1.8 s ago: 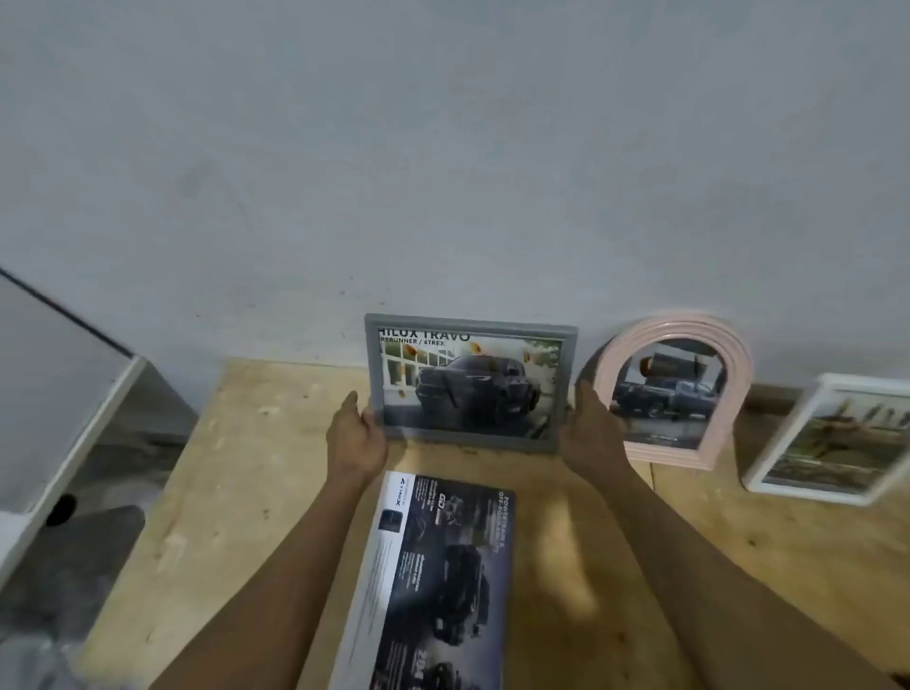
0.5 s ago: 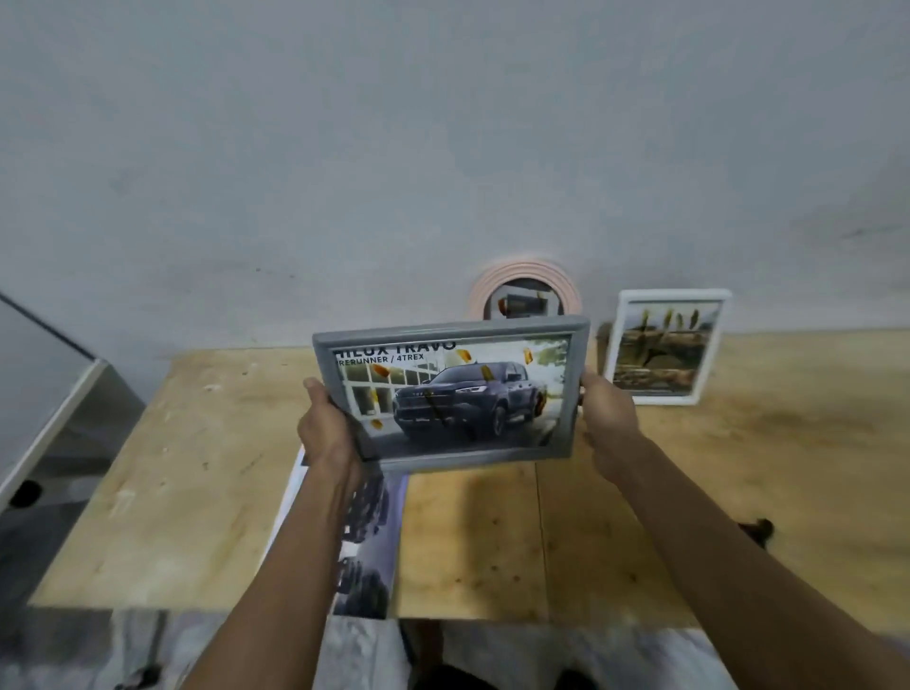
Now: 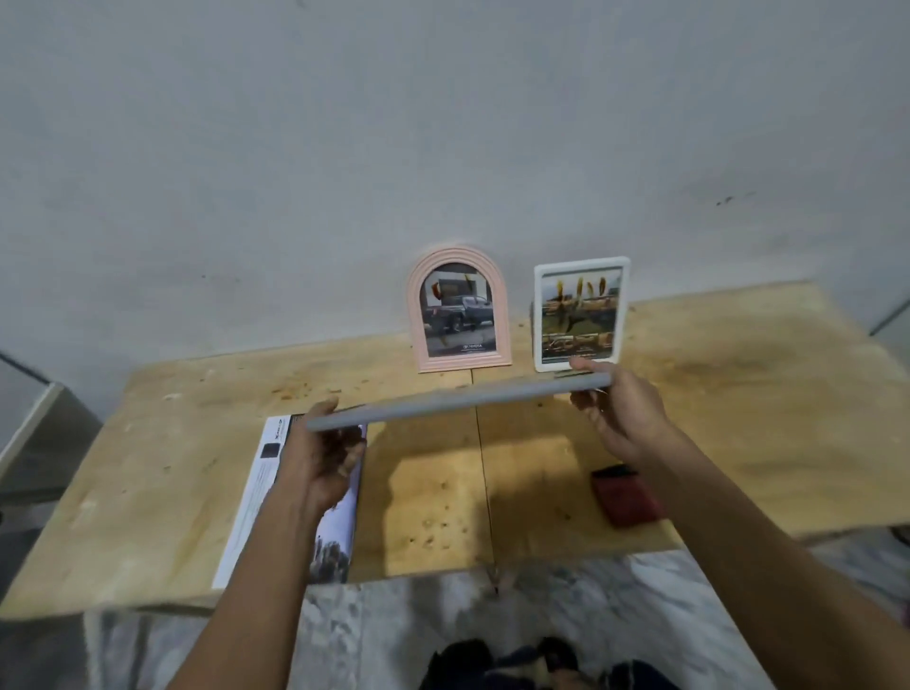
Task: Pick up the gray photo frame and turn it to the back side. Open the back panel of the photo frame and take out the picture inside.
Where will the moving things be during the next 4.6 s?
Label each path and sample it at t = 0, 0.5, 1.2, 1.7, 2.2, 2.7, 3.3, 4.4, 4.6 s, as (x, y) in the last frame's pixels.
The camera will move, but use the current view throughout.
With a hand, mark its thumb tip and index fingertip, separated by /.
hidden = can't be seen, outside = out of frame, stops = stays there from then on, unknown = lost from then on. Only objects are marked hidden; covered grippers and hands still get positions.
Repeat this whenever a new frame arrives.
gray photo frame: (459, 400) (469, 490) (476, 485) stops
brown spotted back panel: hidden (459, 489) (471, 475) (472, 472) (473, 473) (479, 470) (480, 468) (512, 466) (529, 462)
left hand: (339, 406)/(350, 416) (368, 510)/(363, 493) (418, 495)/(385, 488) (454, 499)/(406, 445) (459, 522)/(413, 452) (461, 522)/(415, 453) (458, 522)/(410, 452) (467, 514)/(399, 455) (465, 522)/(401, 454)
right hand: (584, 367)/(573, 367) (564, 484)/(554, 475) (551, 468)/(555, 469) (555, 470)/(564, 474) (556, 479)/(567, 480) (552, 471)/(556, 476) (546, 470)/(563, 481) (583, 465)/(595, 476) (606, 456)/(609, 445)

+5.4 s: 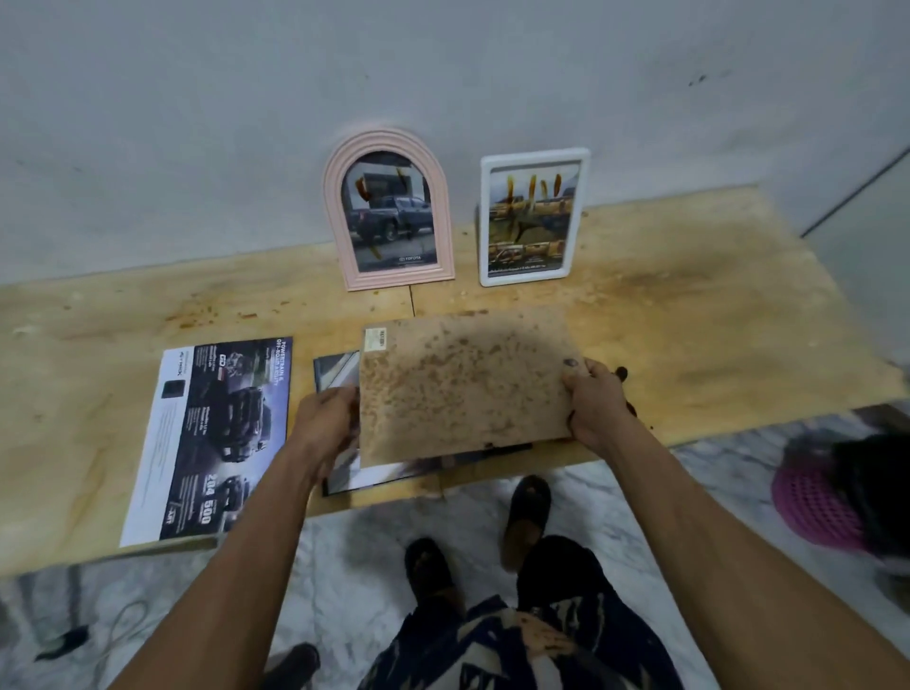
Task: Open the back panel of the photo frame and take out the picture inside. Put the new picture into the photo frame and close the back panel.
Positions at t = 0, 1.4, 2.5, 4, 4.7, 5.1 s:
gray photo frame: (424, 413) (435, 394) (418, 404) stops
brown spotted back panel: (468, 384) (605, 334) (593, 334) stops
pickup truck and side mirror picture: (348, 413) (348, 413) (420, 411) (422, 412) (416, 416) (381, 423)
left hand: (360, 389)/(369, 408) (556, 369)/(537, 374) (385, 425)/(351, 419) (371, 411)/(315, 403) (336, 409)/(330, 421) (296, 420)/(299, 422)
right hand: (566, 373)/(561, 362) (667, 334)/(682, 321) (477, 408)/(490, 397) (464, 410)/(499, 383) (461, 404)/(503, 378) (462, 395)/(481, 368)

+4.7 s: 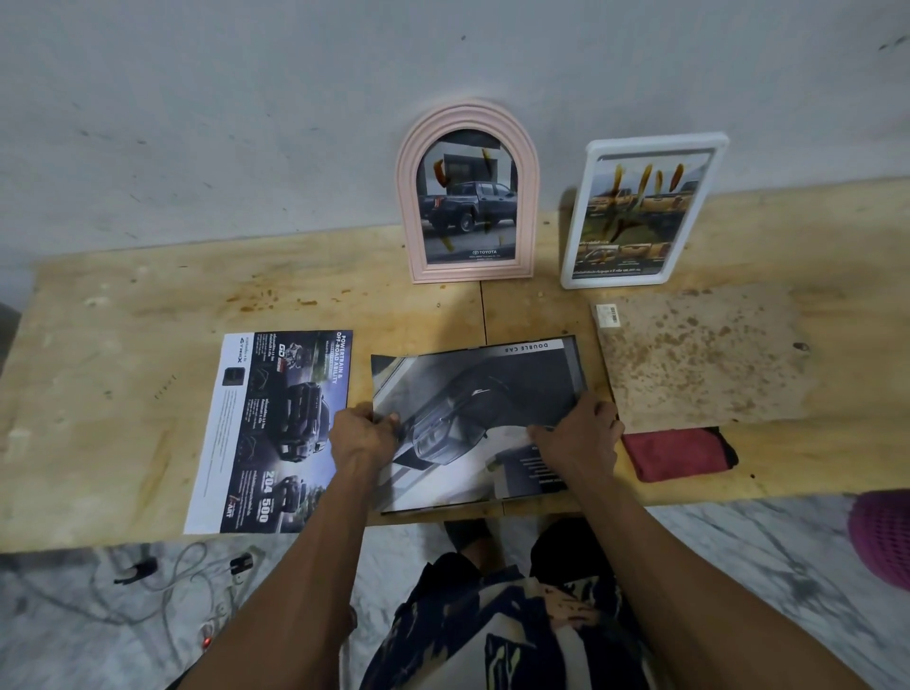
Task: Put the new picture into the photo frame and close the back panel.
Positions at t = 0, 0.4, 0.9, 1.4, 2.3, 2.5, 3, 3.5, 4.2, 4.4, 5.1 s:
pickup truck and side mirror picture: (476, 424) (440, 430) (408, 432) (400, 448) (244, 472) (175, 449) (99, 425) (108, 437) stops
left hand: (398, 417)/(391, 430) (356, 427)/(360, 430) (330, 431)/(326, 441) (303, 457)/(302, 467) (184, 567)/(177, 553) (62, 527)/(47, 537) (24, 463)/(1, 465) (40, 484)/(10, 477) (193, 432)/(191, 435) (212, 440)/(199, 439) (188, 434)/(180, 440)
right hand: (534, 426)/(583, 401) (537, 418)/(559, 387) (528, 428)/(557, 392) (501, 397)/(496, 421) (296, 492)/(304, 467) (216, 450)/(237, 437) (141, 422)/(142, 404) (151, 417)/(163, 402) (293, 423)/(327, 408) (306, 437)/(332, 416) (301, 406)/(313, 399)

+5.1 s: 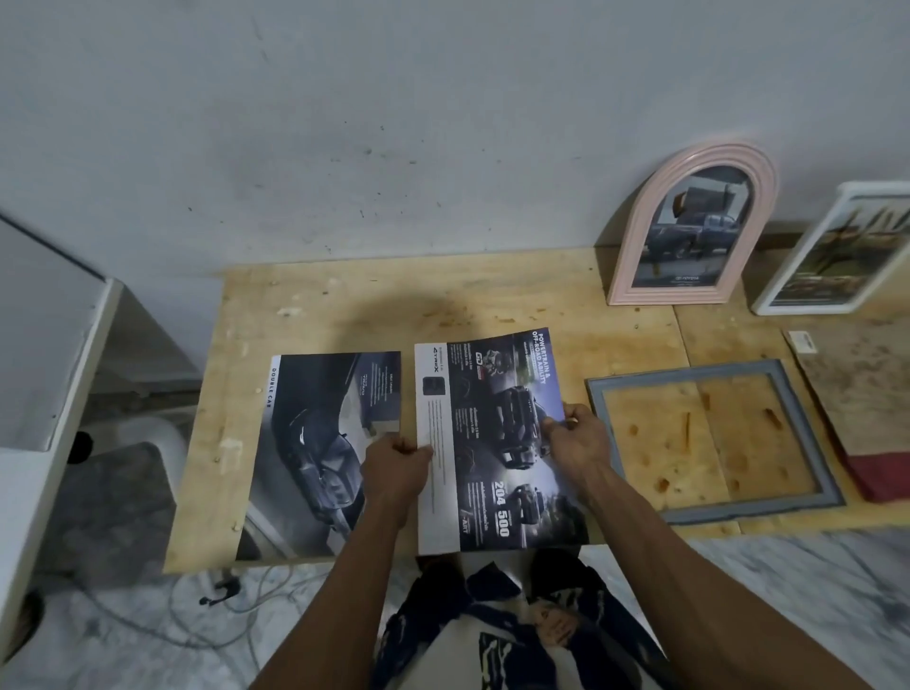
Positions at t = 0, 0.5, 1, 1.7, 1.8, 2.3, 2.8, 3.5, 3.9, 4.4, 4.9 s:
car brochure and interior picture: (495, 438) (552, 377) (667, 395) (669, 455) (674, 444) (658, 448) (637, 436) (628, 430) (629, 429) (635, 431) (572, 440)
left hand: (429, 448)/(423, 454) (462, 386)/(464, 392) (698, 487)/(693, 467) (697, 505)/(668, 484) (688, 492)/(669, 475) (669, 488)/(643, 468) (661, 487)/(643, 463) (647, 484)/(615, 458) (647, 486)/(620, 453) (687, 447)/(619, 423) (898, 408)/(850, 391)
right hand: (546, 422)/(551, 415) (619, 407)/(623, 404) (864, 506)/(859, 493) (903, 496)/(908, 494) (891, 483)/(892, 482) (844, 453)/(842, 441) (815, 442)/(808, 428) (806, 462)/(798, 428) (801, 473)/(791, 429) (831, 451)/(836, 414) outside

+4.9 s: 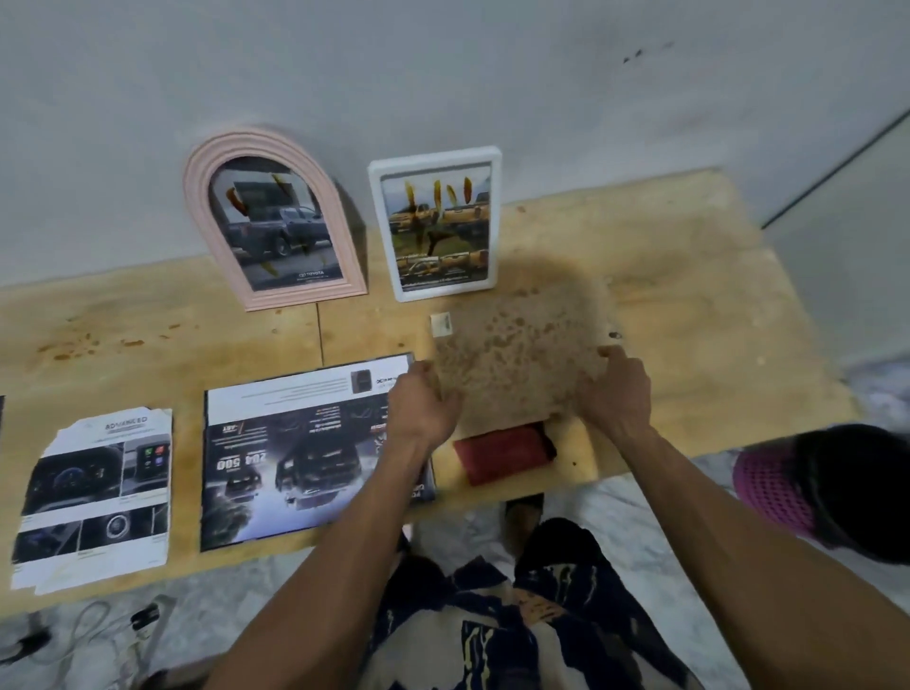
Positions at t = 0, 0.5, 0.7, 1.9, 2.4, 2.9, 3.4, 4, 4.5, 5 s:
gray photo frame: (313, 448) (313, 448) (313, 448) (318, 443) (330, 440) stops
brown spotted back panel: (520, 359) (530, 355) (539, 358) (347, 443) (388, 421) (384, 434) (368, 433) (343, 437) (332, 440) (325, 446)
left hand: (459, 392)/(436, 377) (494, 378)/(479, 391) (492, 377)/(473, 387) (203, 472)/(195, 476) (211, 482)/(206, 483) (218, 479)/(203, 476) (218, 479)/(208, 475) (211, 481)/(206, 478) (202, 467)/(203, 477) (247, 466)/(211, 458)
right hand: (580, 384)/(597, 354) (611, 343)/(623, 331) (618, 324)/(634, 324) (383, 412)/(442, 367) (411, 393)/(467, 350) (409, 406)/(467, 364) (400, 406)/(451, 362) (378, 411)/(425, 379) (362, 414)/(416, 384) (350, 430)/(374, 372)

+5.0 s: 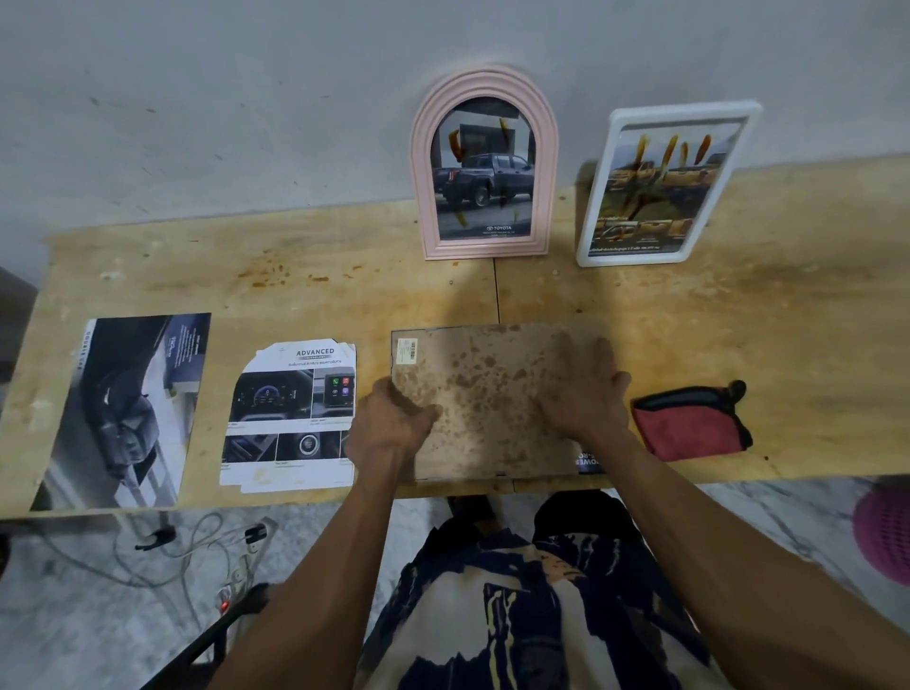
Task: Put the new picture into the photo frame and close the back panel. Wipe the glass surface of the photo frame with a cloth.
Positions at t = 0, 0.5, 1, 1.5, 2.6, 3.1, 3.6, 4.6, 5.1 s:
gray photo frame: (498, 403) (497, 402) (497, 401) (498, 403) (497, 403) (496, 379) (484, 340) (487, 390) (493, 395)
brown spotted back panel: (499, 401) (497, 400) (497, 401) (498, 402) (497, 403) (489, 368) hidden hidden hidden
car brochure and interior picture: hidden hidden hidden hidden hidden hidden (485, 353) (487, 397) (493, 398)
left hand: (445, 407)/(402, 396) (464, 404)/(391, 382) (484, 429)/(399, 376) (490, 460)/(409, 375) (428, 435)/(392, 433) (392, 369)/(371, 382) (290, 268)/(340, 290) (375, 394)/(382, 389) (394, 420)/(404, 396)
right hand: (538, 388)/(566, 334) (507, 406)/(548, 348) (534, 445)/(558, 358) (539, 458)/(560, 377) (554, 451)/(583, 408) (587, 421)/(596, 365) (624, 261)/(622, 259) (602, 392)/(609, 357) (597, 392)/(607, 365)

